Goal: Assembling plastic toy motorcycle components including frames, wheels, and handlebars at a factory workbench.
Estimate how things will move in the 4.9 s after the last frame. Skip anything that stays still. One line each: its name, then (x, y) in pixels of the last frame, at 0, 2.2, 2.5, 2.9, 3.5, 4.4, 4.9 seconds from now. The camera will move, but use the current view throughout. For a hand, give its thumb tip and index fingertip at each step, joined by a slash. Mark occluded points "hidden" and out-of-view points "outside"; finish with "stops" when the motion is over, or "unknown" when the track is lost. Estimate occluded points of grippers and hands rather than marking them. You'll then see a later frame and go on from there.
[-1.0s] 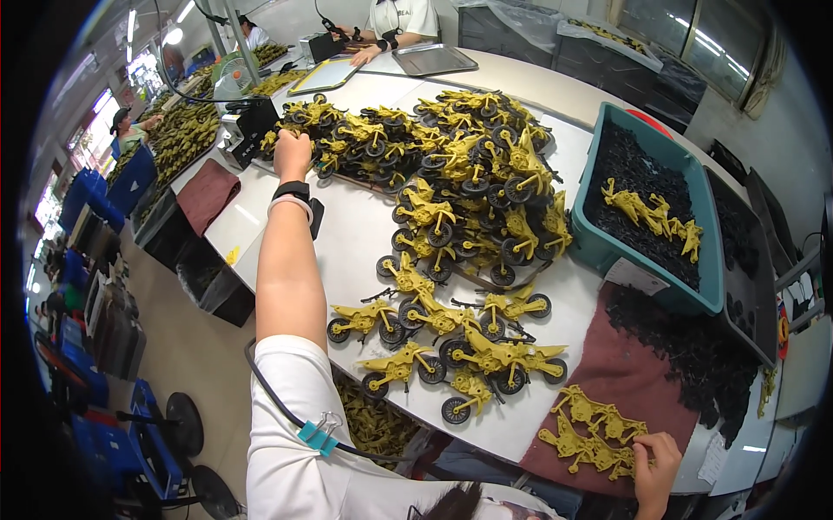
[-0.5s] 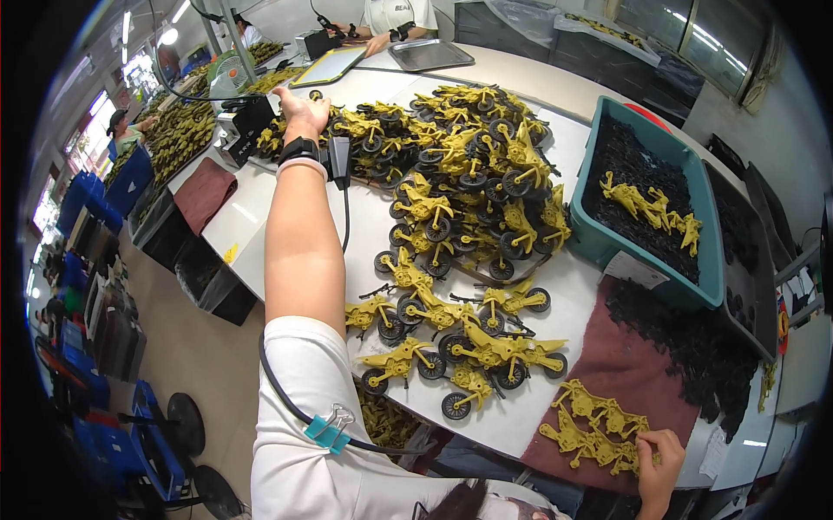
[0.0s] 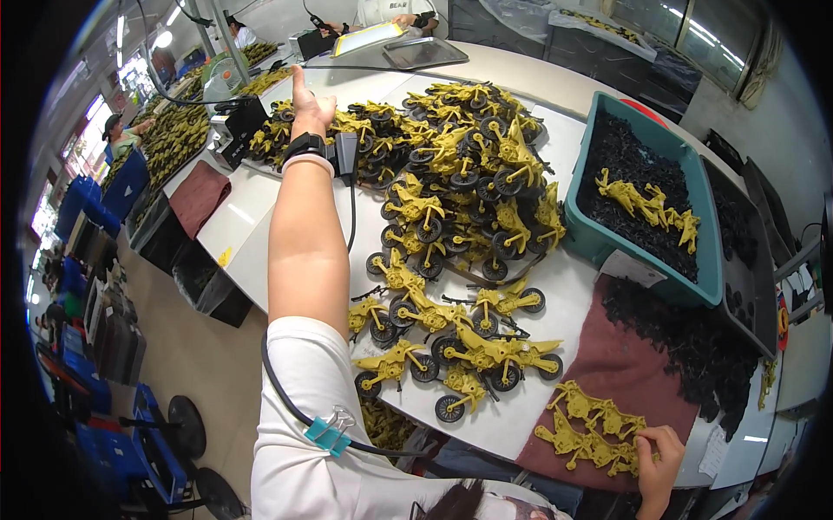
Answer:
metal tray with yellow tape: (368, 38) (701, 418) (709, 414) (700, 401) (706, 412) (703, 392) (700, 394)
tray heaped with yellow toy motorcycles: (474, 179) (472, 179) (478, 172) (480, 154) (506, 117) (508, 131) (508, 131)
tray with low pile of toy motorcycles: (372, 142) (372, 142) (372, 142) (372, 142) (372, 142) (372, 142) (386, 115)
left hand: (289, 64)/(306, 83) (466, 270)/(463, 265) (455, 267)/(461, 260) (487, 236)/(488, 231) (495, 169)/(489, 167) (456, 147)/(450, 147) (360, 134)/(357, 133)
right hand: (642, 441)/(644, 437) (713, 504)/(709, 485) (717, 498)/(720, 476) (721, 490)/(721, 474) (724, 492)/(727, 480) (729, 490)/(729, 473) (717, 511)/(722, 499)

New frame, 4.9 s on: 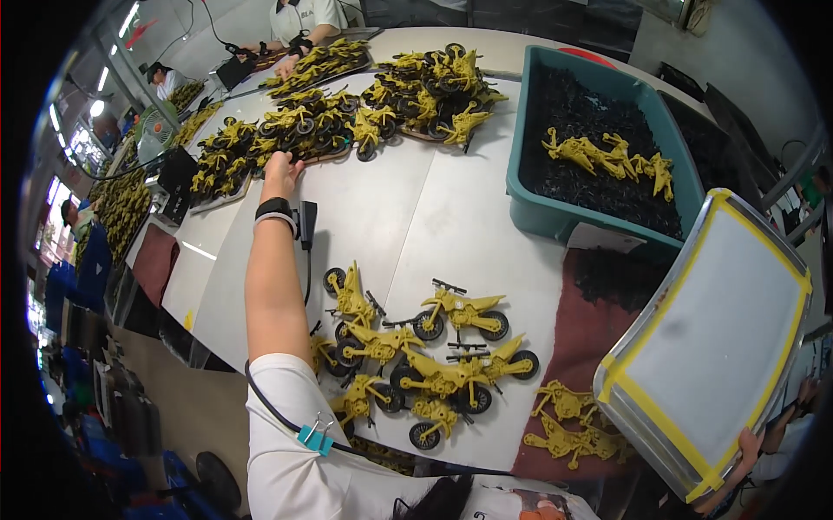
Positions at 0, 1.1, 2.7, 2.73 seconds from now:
metal tray with yellow tape: (709, 341) (700, 346) (185, 389) (186, 392)
left hand: (288, 153)/(287, 153) (410, 442)/(396, 362) (203, 494)/(197, 474) (205, 497)/(200, 477)
right hand: (749, 460)/(751, 446) (756, 448)/(751, 424) (467, 384)/(456, 325) (468, 375)/(458, 324)

